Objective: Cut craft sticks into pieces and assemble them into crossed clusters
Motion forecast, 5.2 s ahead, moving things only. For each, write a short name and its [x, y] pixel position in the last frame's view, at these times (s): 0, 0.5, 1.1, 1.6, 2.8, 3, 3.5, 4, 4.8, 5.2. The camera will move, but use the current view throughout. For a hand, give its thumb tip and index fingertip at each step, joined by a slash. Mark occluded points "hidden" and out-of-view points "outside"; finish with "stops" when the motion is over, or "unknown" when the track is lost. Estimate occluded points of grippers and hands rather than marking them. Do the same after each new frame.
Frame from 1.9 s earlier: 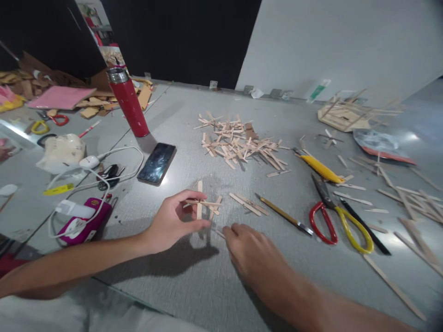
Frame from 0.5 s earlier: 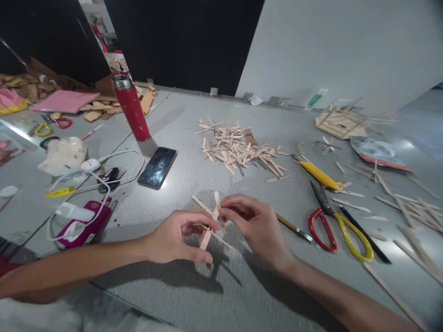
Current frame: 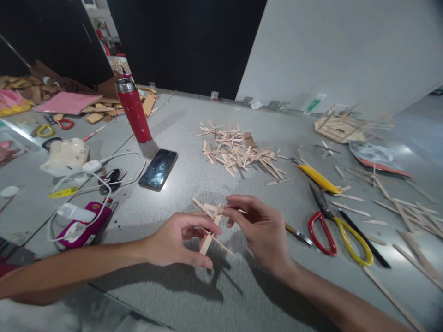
crossed craft stick cluster: [210, 231] [209, 231] [211, 220] [210, 217] [210, 213] [211, 211] [211, 212] [212, 214] [213, 208] [215, 209]
left hand: [215, 273]/[222, 239] [217, 269]/[221, 236] [215, 252]/[203, 209] [214, 244]/[206, 201] [214, 223]/[202, 200] [213, 225]/[203, 201] [211, 227]/[203, 203] [211, 230]/[202, 199] [205, 219]/[204, 207] [203, 221]/[207, 213]
right hand: [224, 208]/[224, 202] [227, 213]/[223, 197] [222, 221]/[214, 209] [222, 220]/[213, 212] [224, 218]/[215, 217] [224, 215]/[218, 218] [222, 216]/[221, 223] [224, 210]/[222, 213] [236, 202]/[231, 205] [237, 202]/[234, 205]

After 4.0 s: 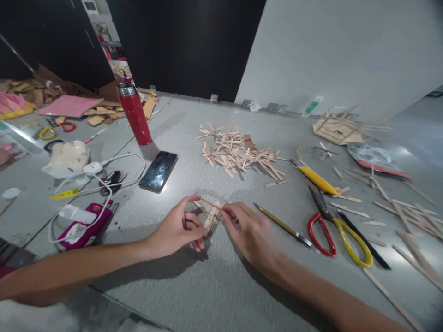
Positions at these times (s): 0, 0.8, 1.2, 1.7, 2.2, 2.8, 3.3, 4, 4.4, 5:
left hand: [211, 231]/[202, 200] [205, 220]/[203, 208] [202, 222]/[207, 214] [201, 222]/[209, 219] [204, 219]/[208, 217] [204, 216]/[206, 213] [199, 217]/[206, 219] [196, 215]/[206, 214] [200, 219]/[208, 219] [203, 219]/[204, 219]
right hand: [223, 211]/[221, 214] [236, 203]/[231, 206] [236, 203]/[234, 206] [232, 209]/[230, 210] [230, 212]/[226, 212] [228, 214]/[224, 213] [229, 210]/[227, 209] [228, 215]/[224, 216] [228, 218]/[223, 217] [228, 214]/[221, 209]

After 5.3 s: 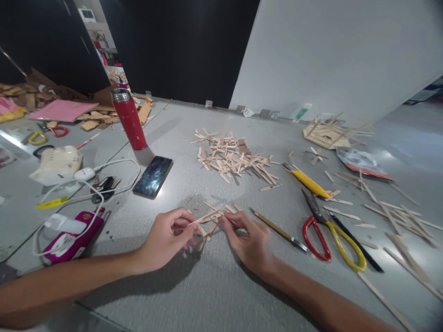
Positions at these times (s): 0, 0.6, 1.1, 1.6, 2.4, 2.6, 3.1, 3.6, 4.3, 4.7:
crossed craft stick cluster: [210, 218] [210, 217] [208, 218] [206, 218] [204, 221] [202, 225] [202, 229] [202, 229] [200, 228] [206, 244]
left hand: [201, 225]/[197, 228] [200, 225]/[197, 227] [193, 227]/[196, 228] [190, 219]/[192, 214] [201, 237]/[199, 231] [205, 232]/[193, 232] [207, 231]/[209, 234] [207, 232]/[207, 237] [206, 229]/[207, 235] [211, 247]/[211, 251]
right hand: [223, 218]/[222, 220] [226, 216]/[226, 218] [223, 218]/[223, 220] [223, 219]/[223, 221] [219, 219]/[221, 225] [215, 225]/[219, 229] [212, 230]/[215, 234] [210, 231]/[213, 237] [246, 208]/[246, 214] [244, 214]/[242, 220]

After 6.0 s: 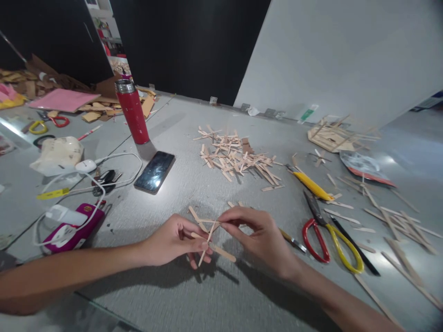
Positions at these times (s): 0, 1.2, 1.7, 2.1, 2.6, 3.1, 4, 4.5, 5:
crossed craft stick cluster: [208, 242] [210, 237] [210, 232] [207, 235] [203, 239] [205, 241] [203, 238] stops
left hand: [215, 247]/[213, 255] [212, 235]/[207, 229] [211, 231]/[209, 232] [209, 228]/[201, 247] [211, 230]/[201, 241] [208, 233]/[209, 241] [207, 227]/[214, 223] [208, 225]/[213, 218] [204, 215]/[210, 215]
right hand: [222, 221]/[218, 226] [214, 240]/[212, 244] [214, 231]/[213, 239] [208, 230]/[210, 239] [205, 231]/[207, 245] [208, 235]/[207, 243] [208, 230]/[208, 242] [209, 228]/[208, 237] [209, 225]/[214, 237]

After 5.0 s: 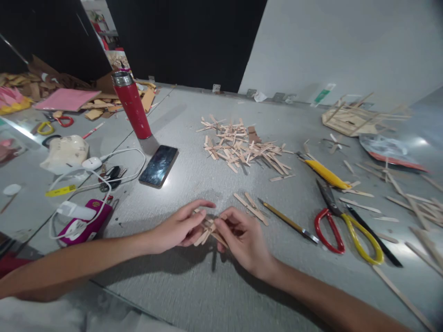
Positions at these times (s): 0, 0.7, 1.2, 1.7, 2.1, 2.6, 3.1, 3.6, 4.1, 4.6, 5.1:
crossed craft stick cluster: [208, 229] [212, 220] [213, 221] [210, 222] [209, 221] [213, 215] [210, 218] [208, 217] [206, 217] [205, 215] [213, 221]
left hand: [209, 207]/[215, 207] [214, 230]/[217, 225] [217, 226]/[223, 229] [211, 217]/[211, 230] [209, 216]/[214, 218] [214, 220]/[212, 206] [214, 229]/[209, 219] [213, 222]/[207, 215] [215, 225]/[206, 217] [213, 221]/[198, 209] [213, 221]/[212, 226]
right hand: [214, 217]/[219, 230] [223, 222]/[221, 225] [224, 223]/[217, 223] [228, 218]/[219, 211] [222, 220]/[214, 217] [225, 222]/[217, 220] [221, 228]/[216, 230] [224, 230]/[210, 227] [223, 232]/[210, 226] [222, 228]/[213, 229] [225, 222]/[217, 213]

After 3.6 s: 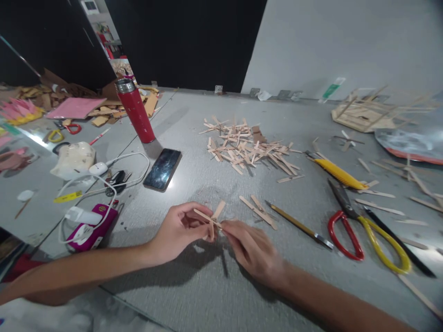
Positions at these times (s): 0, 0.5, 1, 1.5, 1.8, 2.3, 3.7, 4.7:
crossed craft stick cluster: [213, 221] [211, 221] [210, 219] [218, 226] [217, 228] [216, 234] [216, 229] [215, 226]
left hand: [218, 227]/[212, 219] [220, 230]/[210, 221] [218, 226]/[202, 213] [218, 226]/[217, 231] [215, 221]/[216, 229] [215, 224]/[211, 225] [218, 235]/[215, 228] [221, 234]/[216, 228]
right hand: [229, 235]/[215, 232] [229, 237]/[215, 231] [228, 233]/[218, 234] [230, 227]/[221, 218] [227, 230]/[216, 225] [219, 239]/[212, 227] [221, 233]/[217, 226] [222, 231]/[211, 228]

